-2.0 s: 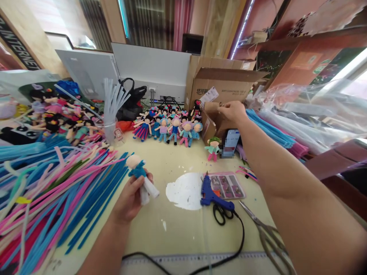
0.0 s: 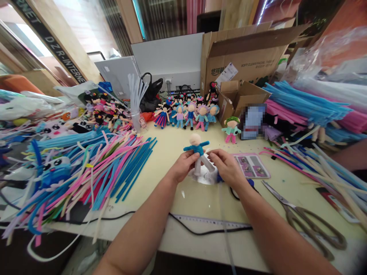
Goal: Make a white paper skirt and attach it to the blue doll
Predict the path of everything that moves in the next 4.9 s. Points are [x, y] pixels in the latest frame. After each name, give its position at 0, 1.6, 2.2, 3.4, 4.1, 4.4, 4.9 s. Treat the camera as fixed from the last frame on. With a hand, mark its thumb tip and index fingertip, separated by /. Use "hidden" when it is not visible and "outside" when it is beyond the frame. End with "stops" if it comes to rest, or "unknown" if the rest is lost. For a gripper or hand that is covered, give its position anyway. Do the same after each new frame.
blue pipe-cleaner doll with white legs: [198, 152] [207, 160] [201, 156] [202, 154] [204, 156] [205, 155] [200, 155]
left hand: [201, 153]/[205, 152] [209, 164]/[210, 164] [206, 161]/[197, 158] [206, 158]/[199, 152] [196, 149]/[194, 152] [189, 144]/[195, 148] [203, 158]/[202, 157]
right hand: [209, 155]/[207, 156] [212, 153]/[211, 156] [203, 159]/[205, 154] [202, 164]/[203, 157] [200, 163]/[202, 160] [201, 161]/[203, 160] [199, 162]/[200, 164]

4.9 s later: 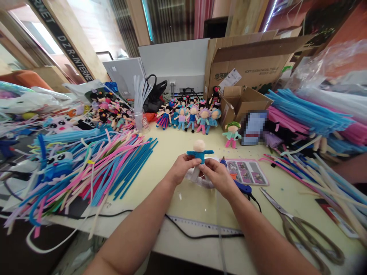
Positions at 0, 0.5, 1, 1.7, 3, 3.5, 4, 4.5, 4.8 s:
blue pipe-cleaner doll with white legs: [199, 158] [198, 157] [205, 158] [201, 159] [208, 160] [201, 163] [199, 168] [203, 163] [204, 162]
left hand: [202, 161]/[202, 160] [202, 160]/[199, 157] [206, 162]/[199, 158] [203, 160]/[202, 160] [189, 148]/[189, 151] [197, 155]/[195, 156] [195, 156]/[191, 153] [190, 149]/[190, 153] [192, 153]/[191, 151]
right hand: [198, 165]/[199, 167] [200, 164]/[199, 166] [202, 164]/[203, 163] [199, 165]/[200, 168] [213, 155]/[211, 156] [207, 159]/[206, 160] [204, 163]/[204, 163] [210, 156]/[210, 159] [210, 156]/[210, 159]

